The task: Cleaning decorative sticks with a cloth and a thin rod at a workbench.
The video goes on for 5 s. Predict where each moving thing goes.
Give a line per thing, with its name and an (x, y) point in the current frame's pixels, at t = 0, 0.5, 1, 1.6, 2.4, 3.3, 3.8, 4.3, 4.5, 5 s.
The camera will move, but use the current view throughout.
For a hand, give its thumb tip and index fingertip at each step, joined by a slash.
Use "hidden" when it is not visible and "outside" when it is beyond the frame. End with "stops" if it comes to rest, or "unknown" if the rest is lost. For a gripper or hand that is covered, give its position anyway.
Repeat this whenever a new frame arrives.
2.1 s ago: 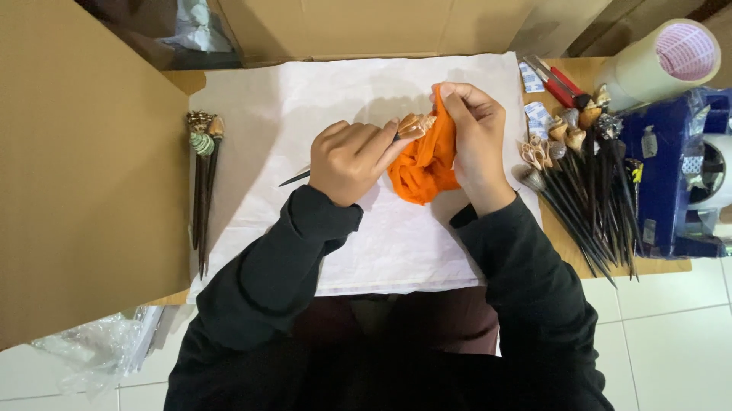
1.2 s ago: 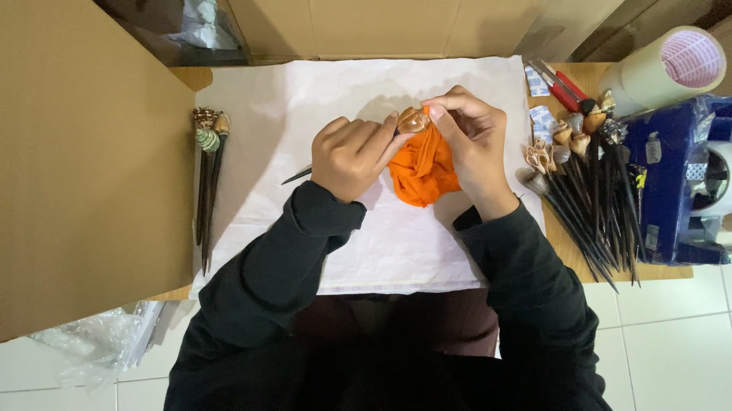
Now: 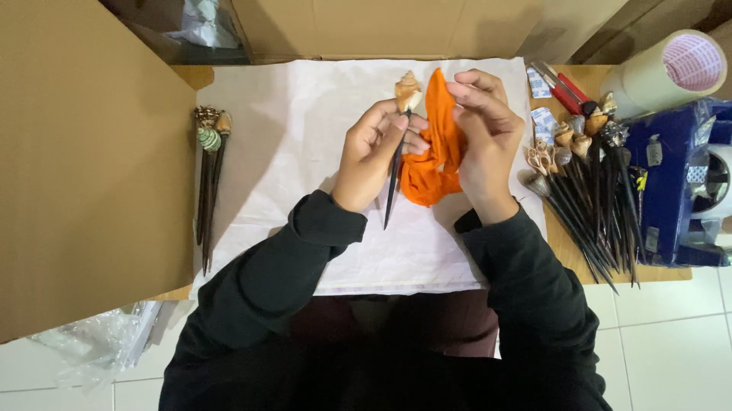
black hair stick with tan shell top: (399, 151) (424, 160) (420, 173) (395, 171) (389, 174) (396, 172) (398, 173) (403, 175) (416, 170) (425, 171)
orange cloth: (433, 154) (429, 172) (420, 170) (423, 165) (416, 168) (414, 169) stops
left hand: (403, 120)/(414, 107) (422, 132)/(424, 130) (412, 121)/(409, 106) (388, 106)/(390, 86) (396, 114)/(401, 89) (393, 111)/(405, 98) (393, 107)/(405, 94) (393, 108)/(408, 93) (392, 108)/(407, 91) (396, 108)/(403, 82)
right hand: (457, 109)/(452, 89) (429, 107)/(421, 95) (419, 115)/(412, 112) (425, 107)/(422, 95) (416, 115)/(410, 114) (408, 119)/(413, 117) (404, 120)/(416, 108) (401, 122)/(412, 105) (412, 115)/(413, 99) (415, 117)/(411, 95)

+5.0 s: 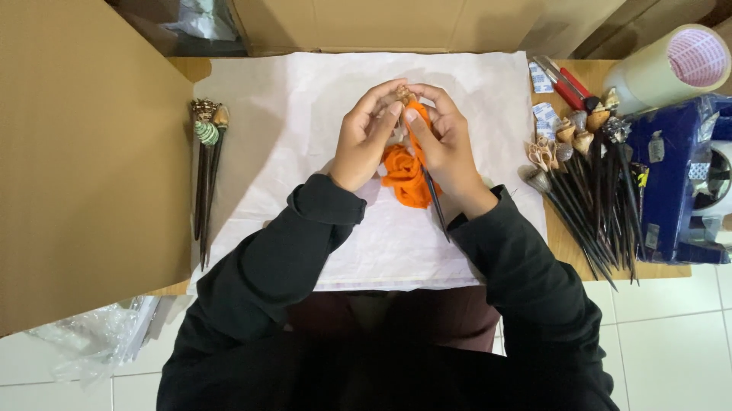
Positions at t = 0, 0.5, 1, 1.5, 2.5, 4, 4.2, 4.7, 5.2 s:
right hand: (414, 112)/(410, 89) (421, 106)/(424, 96) (416, 120)/(405, 112) (422, 103)/(409, 91) (413, 110)/(417, 95) (425, 98)/(419, 100) (419, 102)/(420, 100) (417, 105)/(420, 98) (416, 107)/(422, 95)

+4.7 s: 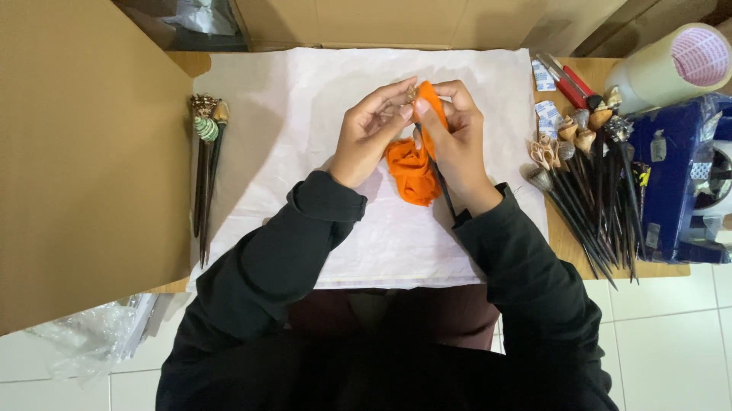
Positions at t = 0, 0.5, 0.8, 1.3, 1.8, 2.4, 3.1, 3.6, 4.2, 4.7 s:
left hand: (411, 108)/(414, 74) (410, 108)/(414, 76) (411, 107)/(416, 77) (404, 105)/(410, 73) (406, 106)/(410, 76) (407, 107)/(411, 84) (409, 111)/(412, 91) (407, 111)/(415, 87) (403, 110)/(411, 97) (402, 111)/(404, 95)
right hand: (421, 103)/(424, 96) (420, 104)/(426, 92) (430, 98)/(426, 97) (409, 111)/(417, 89) (425, 98)/(428, 87) (436, 97)/(429, 104) (424, 100)/(415, 87) (421, 100)/(415, 85) (414, 110)/(410, 90) (408, 114)/(403, 85)

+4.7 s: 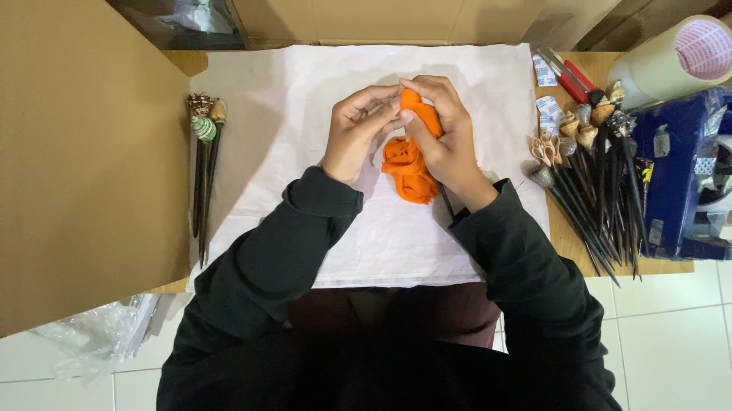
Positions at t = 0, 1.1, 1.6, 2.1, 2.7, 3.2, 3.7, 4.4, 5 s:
black hair stick with tan shell top: (432, 167) (427, 161) (428, 159) (433, 165) (436, 167) (438, 167) (439, 165) (428, 170) (390, 156)
orange cloth: (411, 161) (412, 162) (413, 161) (416, 164) (418, 166) (418, 166) (421, 165) (415, 162) (428, 148)
left hand: (400, 108)/(402, 91) (397, 102)/(405, 88) (412, 115)/(407, 89) (424, 127)/(413, 108) (426, 129)/(415, 110) (429, 131)/(417, 112) (430, 132)/(422, 109) (421, 119)/(417, 101) (394, 93)/(393, 67)
right hand: (406, 111)/(401, 81) (424, 107)/(406, 81) (433, 95)/(419, 85) (431, 99)/(412, 91) (426, 106)/(411, 98) (429, 110)/(415, 100) (434, 107)/(426, 99) (426, 97)/(423, 91) (457, 76)/(450, 70)

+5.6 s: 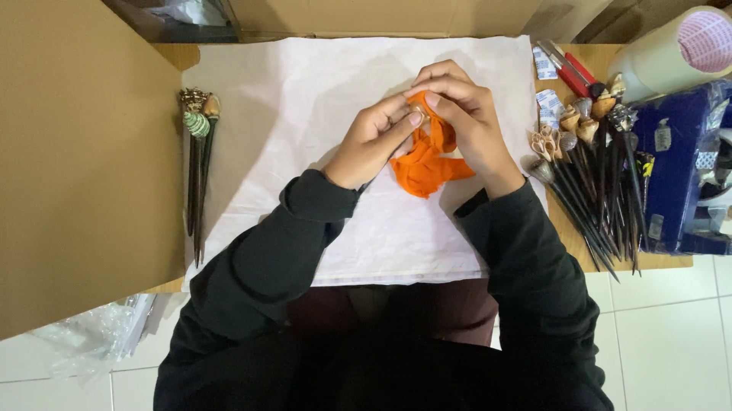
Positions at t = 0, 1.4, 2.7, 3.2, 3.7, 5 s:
black hair stick with tan shell top: (395, 137) (385, 137) (385, 131) (384, 130) (376, 122) (375, 121)
left hand: (420, 116)/(431, 82) (417, 136)/(412, 125) (412, 128)/(410, 114) (414, 124)/(406, 113) (402, 113)/(400, 90) (403, 111)/(402, 90)
right hand: (428, 93)/(407, 93) (423, 109)/(419, 110) (418, 107)/(414, 96) (419, 98)/(415, 89) (403, 110)/(404, 96) (416, 101)/(411, 90)

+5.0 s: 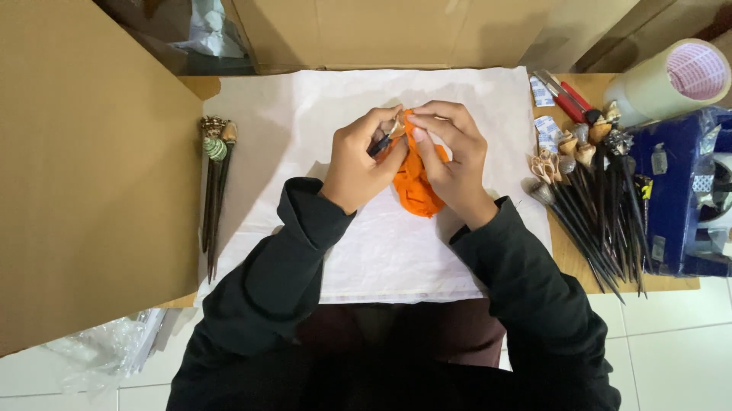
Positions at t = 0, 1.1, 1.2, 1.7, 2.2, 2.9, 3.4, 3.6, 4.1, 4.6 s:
black hair stick with tan shell top: (379, 145) (346, 169) (342, 168) (344, 161) (323, 152) (334, 159) (323, 156) (328, 158) (322, 153) (329, 157)
left hand: (404, 136)/(404, 117) (419, 142)/(416, 133) (413, 137)/(412, 130) (410, 137)/(412, 126) (402, 129)/(407, 120) (410, 138)/(425, 138) (400, 129)/(408, 124) (403, 132)/(416, 129) (399, 125)/(403, 119) (403, 132)/(420, 128)
right hand: (416, 127)/(411, 117) (422, 125)/(422, 132) (419, 125)/(416, 129) (443, 109)/(432, 121) (413, 128)/(408, 119) (444, 109)/(440, 116) (412, 127)/(412, 123) (420, 124)/(415, 129) (408, 128)/(407, 119) (429, 112)/(424, 125)

